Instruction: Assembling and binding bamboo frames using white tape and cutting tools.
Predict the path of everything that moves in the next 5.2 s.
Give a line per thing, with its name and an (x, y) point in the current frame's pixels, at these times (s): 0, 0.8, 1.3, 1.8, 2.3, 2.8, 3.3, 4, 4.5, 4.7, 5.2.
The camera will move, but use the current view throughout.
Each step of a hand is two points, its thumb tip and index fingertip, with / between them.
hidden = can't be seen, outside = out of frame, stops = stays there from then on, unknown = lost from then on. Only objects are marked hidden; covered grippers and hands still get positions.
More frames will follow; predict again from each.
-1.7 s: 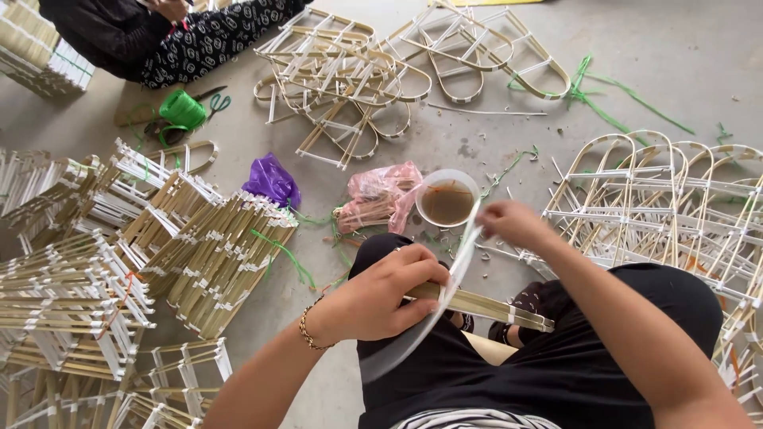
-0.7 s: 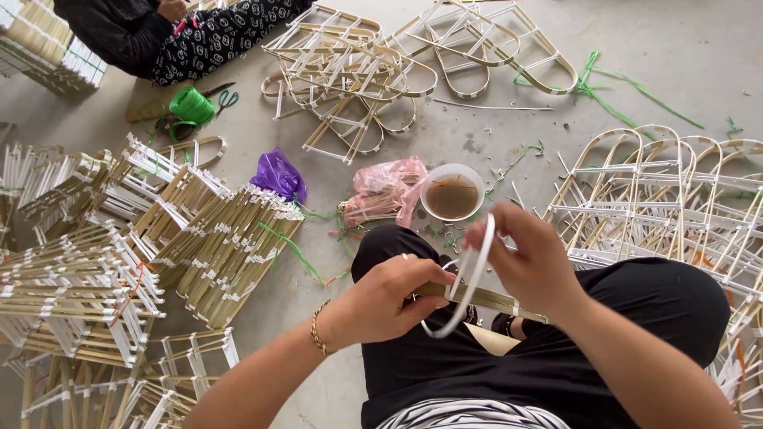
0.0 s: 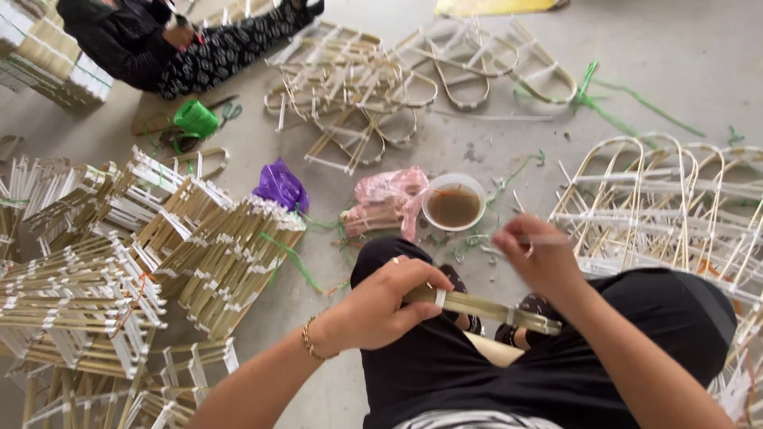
arched bamboo frame: (483, 309) (478, 308) (481, 300) (480, 302) (497, 311) (481, 306) (477, 316) (479, 301) (490, 301) (500, 295) (498, 218)
white binding strip: (525, 242) (494, 254) (503, 241) (496, 244) (491, 233) (443, 313) (508, 271) (429, 291) (414, 283) (432, 296) (336, 279)
left hand: (437, 308)/(447, 287) (452, 323)/(455, 288) (442, 306)/(445, 281) (443, 307)/(443, 284) (442, 319)/(453, 297) (443, 312)/(450, 295) (444, 331)/(453, 299) (436, 308)/(447, 284) (432, 299)/(452, 279) (434, 280)/(469, 267) (344, 200)/(347, 192)
right hand: (493, 245)/(505, 243) (460, 244)/(457, 254) (465, 234)/(462, 244) (458, 234)/(458, 243) (480, 223)/(481, 235) (455, 336)/(439, 334) (454, 265)/(467, 270) (453, 249)/(459, 263) (439, 254)/(448, 274) (452, 250)/(454, 260) (714, 150)/(668, 144)

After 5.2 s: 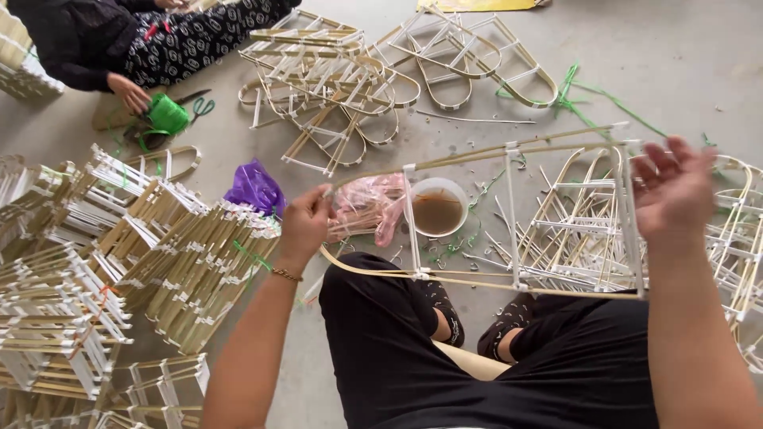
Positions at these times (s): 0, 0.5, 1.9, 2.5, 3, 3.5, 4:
arched bamboo frame: (489, 220) (516, 168) (479, 179) (467, 184) (469, 183) (511, 196) (480, 184)
white binding strip: (322, 280) (422, 259) (503, 217) (484, 212) (489, 211) (484, 231) (511, 225)
left hand: (330, 199)/(335, 190) (420, 242)/(428, 241) (431, 253)/(457, 271) (438, 257)/(454, 267) (435, 254)/(453, 270) (449, 260)/(461, 269) (437, 259)/(453, 269)
right hand: (706, 158)/(660, 150) (451, 240)/(442, 229) (472, 220)/(470, 212) (479, 217)/(474, 213) (468, 228)/(472, 217) (450, 245)/(453, 236) (466, 250)/(462, 237)

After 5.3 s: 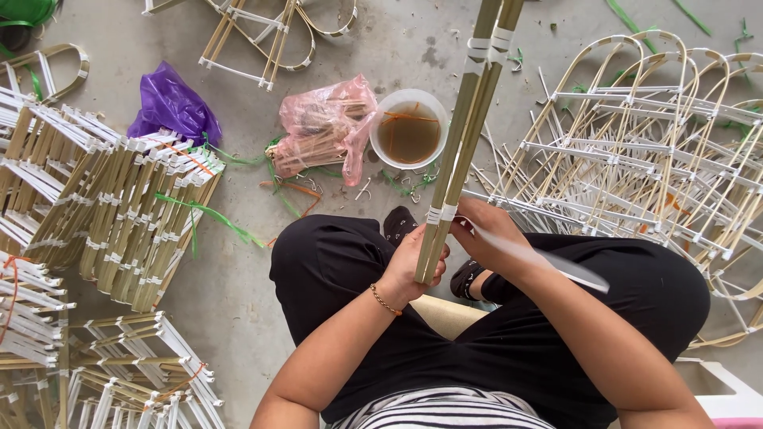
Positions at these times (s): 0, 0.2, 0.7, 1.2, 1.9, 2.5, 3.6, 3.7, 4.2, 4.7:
arched bamboo frame: (470, 119) (464, 118) (470, 116) (474, 122) (440, 112) (349, 56) (524, 47) (548, 41) (541, 43) (481, 51)
white binding strip: (531, 256) (530, 264) (505, 163) (516, 167) (502, 217) (474, 288) (452, 176) (444, 189) (502, 234) (506, 181)
green-handled scissors: hidden hidden hidden hidden hidden hidden (583, 290) (583, 290) (623, 320) (589, 356)
left hand: (433, 225)/(448, 229) (434, 226)/(446, 228) (432, 228)/(442, 227) (434, 229)/(444, 227) (429, 222)/(436, 222) (363, 133)/(383, 139) (540, 149)/(547, 162) (556, 175)/(567, 182) (607, 228)/(613, 230) (612, 237)/(610, 245)
right hand: (450, 226)/(447, 210) (449, 224)/(447, 212) (451, 226)/(453, 217) (452, 223)/(453, 212) (442, 245)/(432, 237) outside (584, 301)/(590, 297) (587, 303)/(591, 295) (630, 316)/(655, 302) (562, 352)/(574, 314)

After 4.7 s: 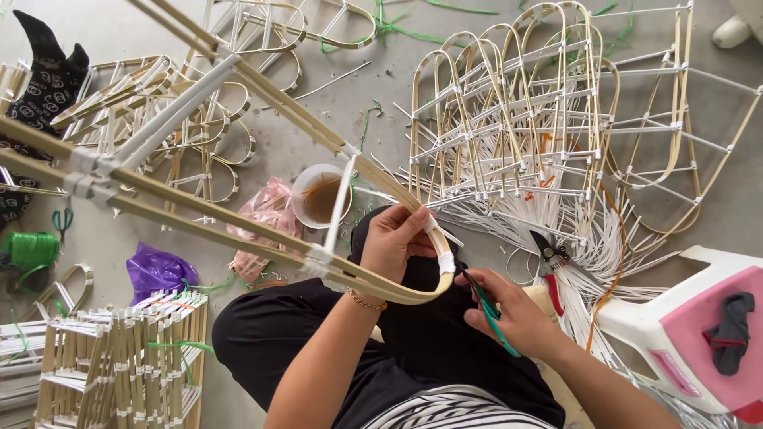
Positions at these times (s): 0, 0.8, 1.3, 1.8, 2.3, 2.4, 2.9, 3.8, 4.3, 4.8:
arched bamboo frame: (227, 161) (142, 131) (154, 161) (166, 166) (251, 155) (269, 183) (310, 289) (311, 294) (294, 301) (282, 311)
white binding strip: (399, 205) (307, 227) (307, 227) (307, 227) (328, 55) (337, 64) (341, 194) (352, 256) (334, 262) (294, 287)
green-handled scissors: (486, 307) (550, 268) hidden hidden hidden hidden hidden hidden hidden hidden
left hand: (421, 210)/(430, 215) (130, 204)/(172, 202) (185, 189)/(185, 194) (202, 197)/(199, 200) (253, 198)/(243, 202) (256, 226)/(248, 231) (266, 324)/(263, 334) (273, 305)/(282, 330) (248, 314)/(261, 319) (244, 316)/(259, 324)
right hand: (463, 317)/(459, 280) (542, 260)/(554, 237) (351, 185)/(358, 181) (379, 227)/(373, 222) (398, 47)/(392, 57) (394, 62)/(384, 57) (339, 202)/(329, 204) (321, 246)/(310, 244) (304, 249)/(292, 244) (295, 269)/(276, 262)

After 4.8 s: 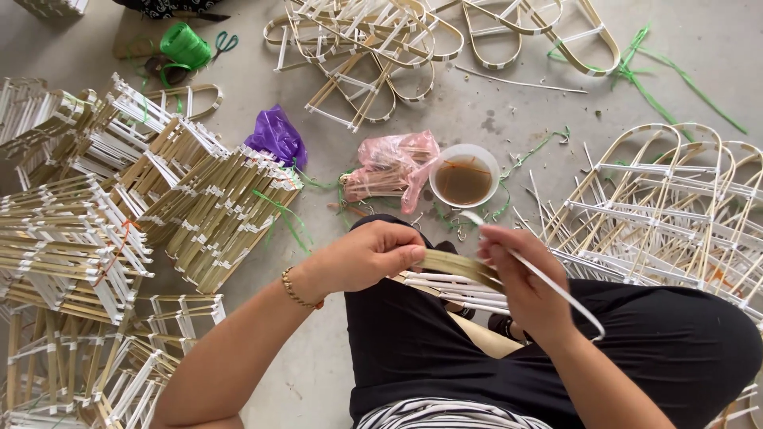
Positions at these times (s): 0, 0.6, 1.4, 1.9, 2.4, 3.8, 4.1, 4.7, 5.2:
arched bamboo frame: (455, 276) (481, 292) (480, 281) (487, 283) (485, 283) (494, 310) (495, 304) (448, 284) (489, 296)
white binding strip: (542, 276) (453, 380) (475, 405) (482, 408) (477, 407) (394, 237) (473, 287) (457, 340) (441, 394)
left hand: (423, 255)/(420, 269) (444, 276)/(438, 266) (442, 277)/(453, 250) (438, 275)/(451, 249) (436, 277)/(450, 246) (437, 297)/(454, 275) (459, 299)/(467, 271) (458, 285)/(458, 262) (455, 282)/(461, 258)
right hand: (495, 252)/(484, 234) (448, 333)/(454, 338) (451, 298)/(454, 305) (444, 298)/(452, 305) (442, 300)/(448, 303) (444, 284)/(449, 291) (492, 263)/(499, 254) (447, 287)/(451, 279) (463, 364)/(473, 345)

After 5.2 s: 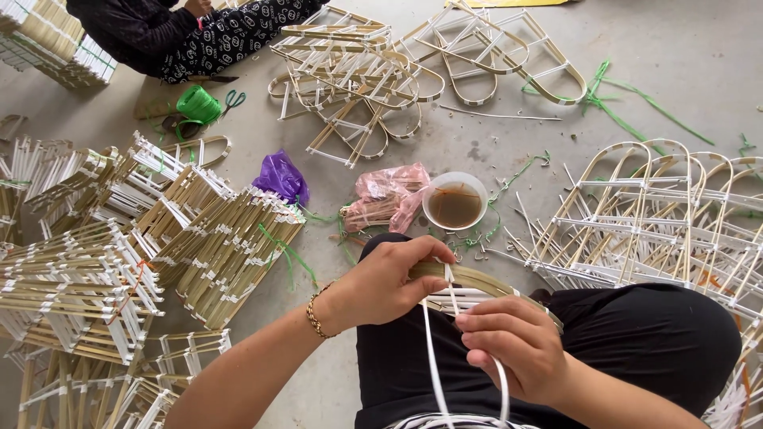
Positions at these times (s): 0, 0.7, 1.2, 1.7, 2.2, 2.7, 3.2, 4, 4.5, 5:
arched bamboo frame: (477, 292) (483, 304) (492, 306) (472, 293) (483, 309) (487, 307) (480, 307) (479, 310) (488, 303) (452, 151)
white binding strip: (439, 381) (450, 298) (381, 259) (447, 294) (543, 250) (452, 236) (455, 281) (549, 233) (416, 261) (341, 253)
left hand: (445, 282)/(449, 261) (441, 310)/(439, 281) (439, 299)/(446, 276) (443, 300)/(445, 278) (441, 320)/(446, 293) (437, 305)/(450, 282) (438, 306)/(446, 286) (442, 325)/(448, 298) (423, 292)/(453, 279) (343, 216)/(349, 215)
right hand: (459, 357)/(467, 338) (443, 225)/(455, 248) (451, 236)/(455, 250) (448, 328)/(443, 327) (455, 245)/(458, 263) (442, 242)/(451, 266) (470, 257)/(472, 257) (457, 245)/(463, 257) (431, 271)/(430, 279) (606, 216)/(586, 210)

